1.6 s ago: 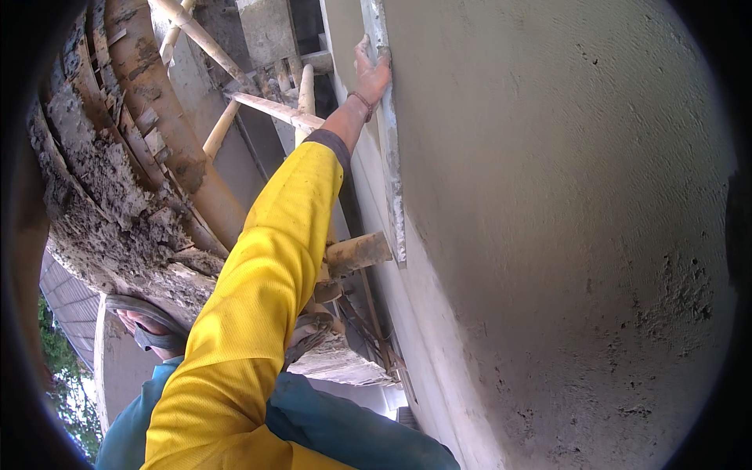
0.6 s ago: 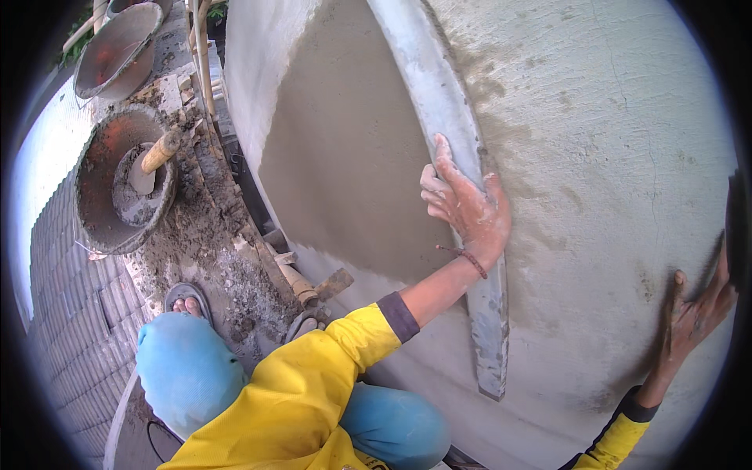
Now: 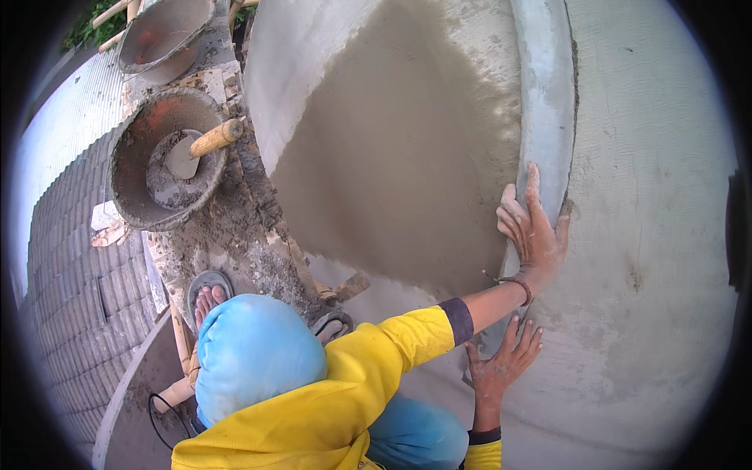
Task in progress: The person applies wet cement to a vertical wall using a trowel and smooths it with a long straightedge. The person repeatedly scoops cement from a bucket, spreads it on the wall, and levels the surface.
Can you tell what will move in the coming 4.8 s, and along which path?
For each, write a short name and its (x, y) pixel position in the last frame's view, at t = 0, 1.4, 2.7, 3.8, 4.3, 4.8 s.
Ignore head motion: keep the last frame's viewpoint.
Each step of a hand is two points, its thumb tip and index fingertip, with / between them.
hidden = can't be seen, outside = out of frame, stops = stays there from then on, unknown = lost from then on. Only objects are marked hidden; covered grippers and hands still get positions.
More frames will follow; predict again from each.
long aluminium straightedge: (545, 147) (327, 120) (271, 139) (235, 98) (229, 110) (251, 157)
left hand: (554, 211)/(524, 162) (287, 90)/(308, 90) (222, 14)/(242, 27) (308, 302)/(319, 260) (287, 262)/(296, 232) (229, 91)/(254, 97)
right hand: (477, 336)/(516, 317) (373, 321)/(417, 295) (352, 368)/(376, 321) (318, 336)/(337, 277) (326, 346)/(345, 293) (351, 376)/(370, 334)

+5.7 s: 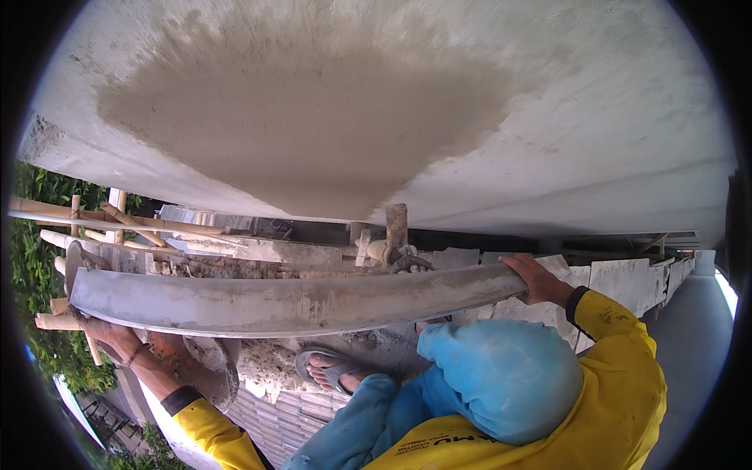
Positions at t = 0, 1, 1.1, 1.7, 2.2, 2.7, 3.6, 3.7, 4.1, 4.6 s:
long aluminium straightedge: (294, 307) (255, 283) (249, 283) (217, 306) (222, 313) (222, 294) (207, 303) (208, 299) (316, 257) (411, 283)
left hand: (67, 286)/(76, 259) (216, 294)/(239, 257) (245, 287)/(263, 258) (396, 319)/(392, 305) (346, 324)/(327, 306) (180, 298)/(184, 270) (91, 297)/(104, 272) (94, 293)/(108, 268) (209, 222)/(211, 223) (277, 225)/(274, 231)
right hand: (521, 298)/(503, 259) (469, 295)/(445, 252) (465, 296)/(440, 253) (421, 316)/(388, 267) (429, 315)/(397, 267) (474, 301)/(446, 261) (506, 295)/(488, 259) (506, 295)/(488, 260) (500, 315)/(486, 286) (525, 322)/(521, 306)

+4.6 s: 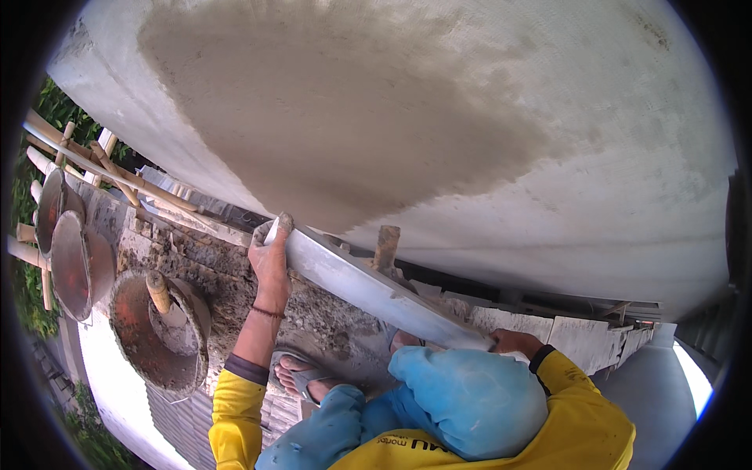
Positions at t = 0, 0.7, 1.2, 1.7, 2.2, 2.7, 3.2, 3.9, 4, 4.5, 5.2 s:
long aluminium straightedge: (394, 303) (449, 328) (460, 333) (498, 331) hidden hidden hidden hidden hidden hidden hidden
trowel with wooden handle: (163, 303) (163, 303) (163, 303) (163, 303) (163, 303) (163, 303) (163, 303) (184, 317) (149, 300) (168, 268) (169, 246)
cement-crusted orange mortar bucket: (160, 330) (160, 330) (160, 330) (160, 330) (160, 330) (160, 330) (160, 332) (146, 339) (147, 336) (149, 326) (144, 325)
left hand: (284, 216)/(276, 222) (333, 271)/(332, 274) (368, 287)/(363, 283) (363, 293)/(365, 287) (334, 313)/(327, 314) (223, 384)/(230, 373) (164, 384)/(166, 363) (157, 368)/(164, 356) (157, 364)/(161, 351) (157, 355)/(159, 342) (156, 355)/(167, 345)
right hand: (488, 359)/(485, 344) (493, 355)/(499, 323) (488, 358)/(497, 329) (500, 351)/(508, 322) (497, 330)/(500, 308) (494, 311)/(497, 295) (187, 278)/(161, 273) (194, 286)/(183, 287) (172, 270)/(161, 271) (193, 254)/(184, 251) (206, 250)/(192, 247)

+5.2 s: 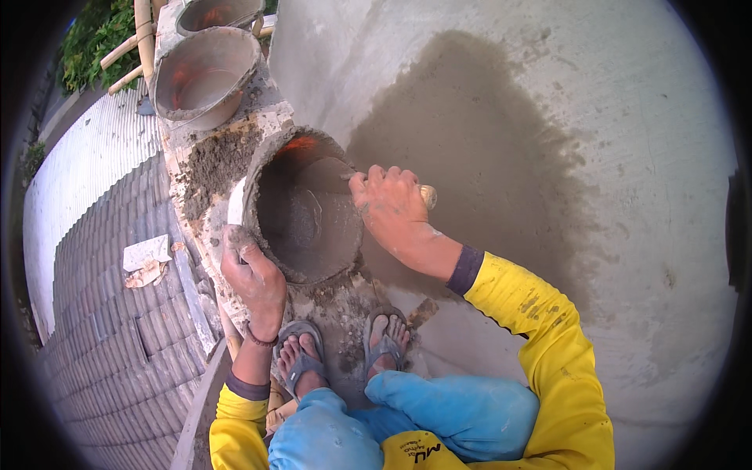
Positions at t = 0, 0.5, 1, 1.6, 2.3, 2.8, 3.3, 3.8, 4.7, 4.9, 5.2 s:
trowel with wooden handle: (347, 177) (341, 224) (321, 176) (272, 187) (272, 187) (286, 153) (319, 194) (311, 200) (312, 222) (329, 200) (333, 181)
cement-crusted orange mortar bucket: (302, 207) (302, 208) (274, 204) (248, 223) (252, 208) (271, 204) (280, 205) (286, 205) (290, 209) stops
left hand: (239, 233)/(247, 235) (241, 231)/(248, 227) (204, 232)/(223, 233) (184, 283)/(204, 276) (189, 260)/(207, 257) (194, 239)/(211, 238) (209, 235)/(222, 245) (213, 235)/(221, 236) (211, 248)/(216, 242) (209, 250)/(214, 243) (210, 249)/(219, 248)
right hand: (371, 211)/(360, 198) (372, 228)/(362, 216) (353, 197)/(339, 183) (208, 101)/(210, 98) (231, 140)/(253, 145) (324, 166)/(319, 158) (343, 208)/(339, 192) (345, 214)/(339, 195) (343, 225)/(340, 216) (344, 223)/(344, 210) (350, 214)/(347, 203)

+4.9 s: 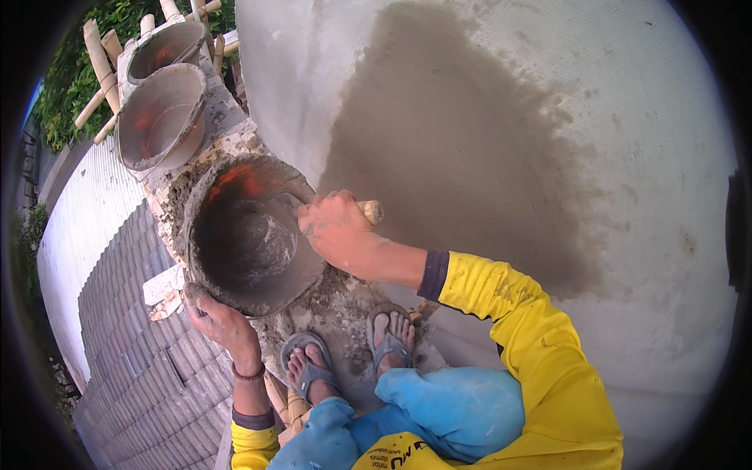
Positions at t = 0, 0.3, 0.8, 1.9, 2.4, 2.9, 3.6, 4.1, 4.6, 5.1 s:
trowel with wooden handle: (300, 211) (300, 192) (290, 235) (321, 129) (280, 261) (319, 204) (276, 214) (280, 254) (444, 93) (301, 259)
cement-crusted orange mortar bucket: (255, 235) (256, 235) (249, 235) (231, 251) (235, 254) (230, 254) (243, 255) (238, 255) (235, 254) (269, 274)
left hand: (193, 286)/(200, 277) (194, 285)/(206, 280) (186, 283)/(203, 283) (164, 291)/(183, 285) (170, 290)/(186, 287) (160, 296)/(178, 289) (175, 286)/(189, 283) (165, 288)/(180, 284) (166, 289)/(183, 285) (191, 292)/(204, 290)
right hand: (319, 232)/(316, 219) (323, 222)/(319, 211) (324, 238)/(320, 221) (372, 143)/(379, 128) (303, 258)/(296, 246) (355, 194)/(359, 209) (306, 229)/(303, 222) (319, 260)/(311, 241) (459, 137)/(466, 140) (331, 259)/(325, 249)

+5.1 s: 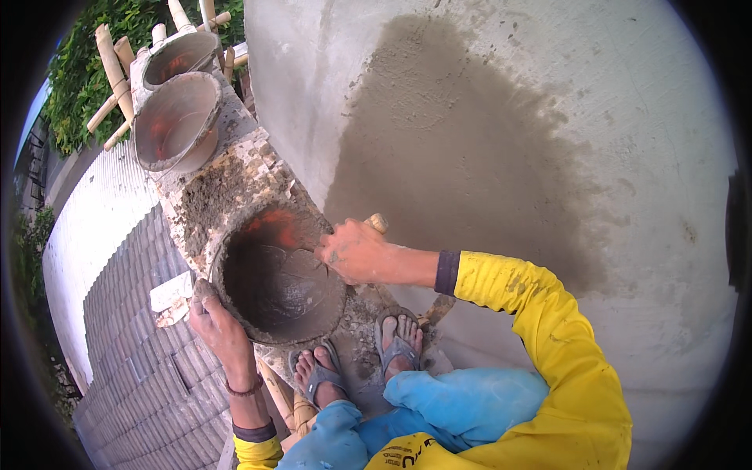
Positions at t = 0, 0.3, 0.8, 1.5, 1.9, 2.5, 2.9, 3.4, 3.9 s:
trowel with wooden handle: (311, 261) (316, 270) (440, 94) (339, 290) (488, 202) (344, 310) (356, 324) (431, 236) (339, 299)
cement-crusted orange mortar bucket: (280, 274) (273, 275) (274, 272) (296, 288) (294, 285) (314, 291) (310, 286) (318, 283) (315, 291)
left hand: (203, 288)/(215, 288) (192, 291)/(202, 285) (199, 287)/(215, 286) (212, 296)/(224, 289) (216, 290)/(226, 287) (227, 290)/(229, 286) (221, 288)/(229, 285) (233, 280)/(241, 275) (232, 280)/(225, 272)
right hand: (340, 262)/(335, 252) (355, 275)/(351, 257) (476, 133)/(483, 131) (382, 300)/(382, 287) (490, 226)/(490, 230) (368, 316)/(367, 306) (407, 331)/(403, 321) (469, 269)/(475, 262) (370, 307)/(371, 298)

